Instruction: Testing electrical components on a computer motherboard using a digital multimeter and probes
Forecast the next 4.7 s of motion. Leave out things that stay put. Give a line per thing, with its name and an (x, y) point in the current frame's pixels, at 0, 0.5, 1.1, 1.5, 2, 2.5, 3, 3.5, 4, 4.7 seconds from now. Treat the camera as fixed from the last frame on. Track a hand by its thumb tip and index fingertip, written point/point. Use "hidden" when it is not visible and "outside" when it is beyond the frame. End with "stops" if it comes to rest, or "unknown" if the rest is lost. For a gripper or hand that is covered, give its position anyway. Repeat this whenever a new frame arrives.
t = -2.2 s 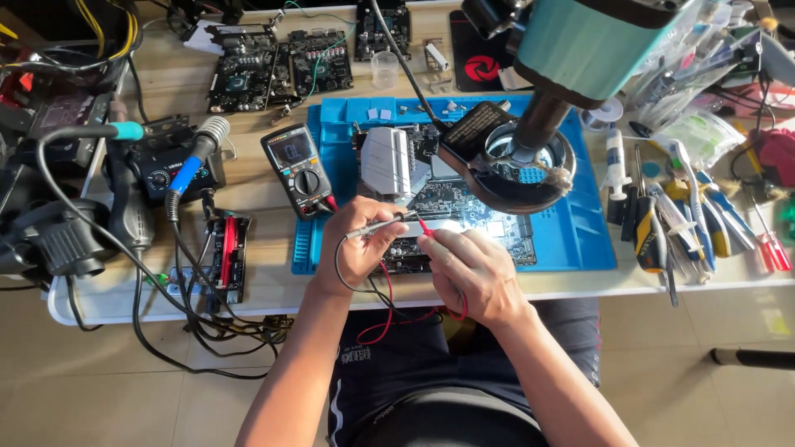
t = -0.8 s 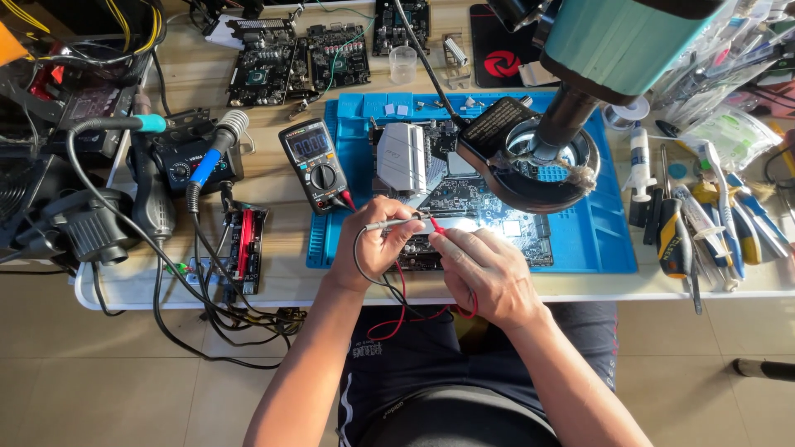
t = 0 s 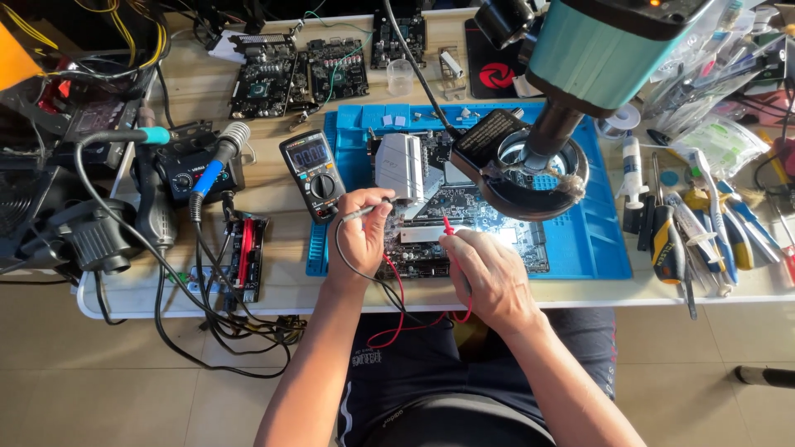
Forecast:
grey multimeter probe with black lead: (371, 209) (351, 199) stops
red-tipped multimeter probe with red lead: (452, 245) (444, 256) (447, 254) (449, 261) (459, 260) (470, 247) (472, 249) (474, 248) (472, 248) (467, 252)
left hand: (388, 204)/(382, 204) (365, 190)/(362, 192) stops
right hand: (453, 256)/(444, 238) (444, 259)/(430, 247) (434, 266)/(425, 248) (437, 269)/(428, 255) (451, 268)/(439, 247) (460, 252)/(458, 231) (461, 255)/(459, 236) (463, 252)/(461, 235) (463, 255)/(462, 236) (457, 254)/(457, 240)

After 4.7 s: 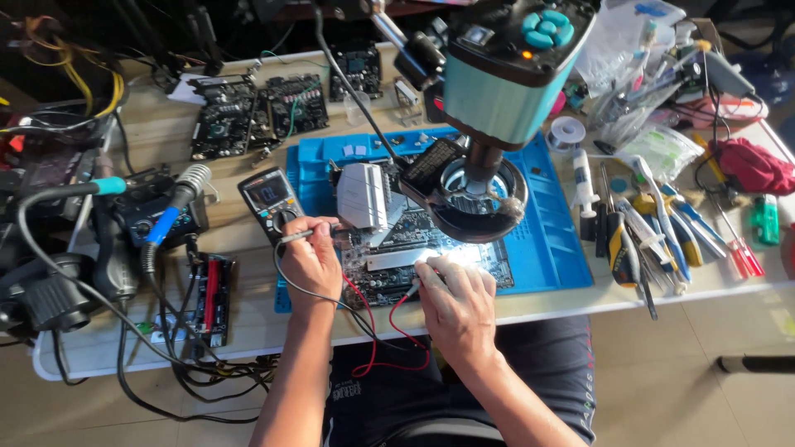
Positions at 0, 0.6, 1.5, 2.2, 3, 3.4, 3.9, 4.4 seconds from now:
red-tipped multimeter probe with red lead: (426, 276) (426, 278) (425, 277) (427, 275) (425, 275) (426, 274) (456, 243) (449, 226)
right hand: (417, 279)/(415, 265) (421, 280)/(417, 268) (420, 279)/(417, 269) (424, 277)/(417, 269) (425, 278)/(416, 266) (426, 277)/(417, 266) (446, 242)/(444, 235) (441, 204)/(435, 194)

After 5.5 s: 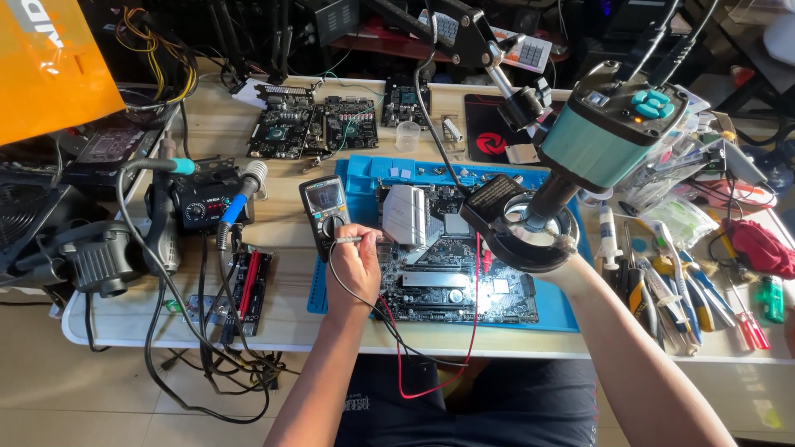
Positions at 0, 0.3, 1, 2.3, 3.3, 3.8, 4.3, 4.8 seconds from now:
right hand: (518, 273)/(518, 271) (518, 274)/(519, 273) (517, 281)/(523, 284) (460, 248)/(480, 260) (467, 248)/(483, 266) (460, 242)/(478, 267) stops

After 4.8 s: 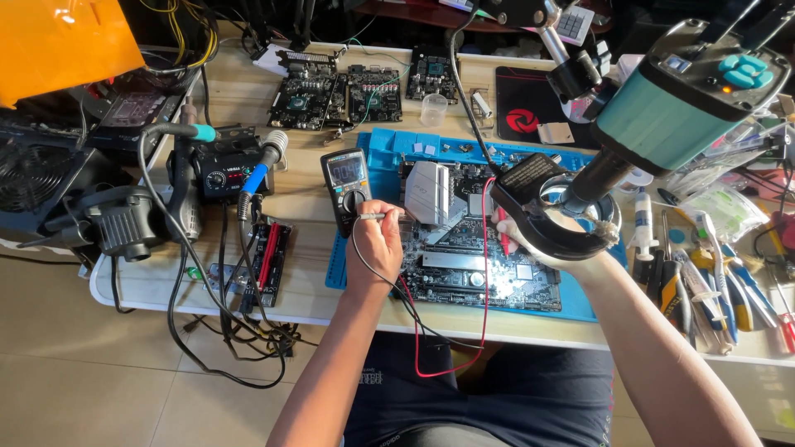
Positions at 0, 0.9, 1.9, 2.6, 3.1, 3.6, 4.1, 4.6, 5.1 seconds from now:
grey multimeter probe with black lead: (383, 216) (382, 217) (475, 269) (484, 236) (481, 240) (483, 232) stops
red-tipped multimeter probe with red lead: (503, 230) (503, 234) (510, 224) (507, 225) (577, 302) (546, 308) (542, 307) (537, 306) (529, 309)
left hand: (394, 211)/(391, 212) (391, 211)/(389, 213) (493, 270)/(492, 260) (502, 246)/(492, 245) (499, 250)/(488, 251) (500, 247)/(494, 246) (497, 244)/(493, 240) stops
right hand: (486, 218)/(500, 246) (485, 222)/(498, 251) (515, 228)/(518, 237) (518, 222)/(522, 225) (555, 291)/(559, 294) (533, 293)/(528, 295) (527, 292)/(524, 291) (525, 291)/(520, 289) (519, 296)/(513, 292)

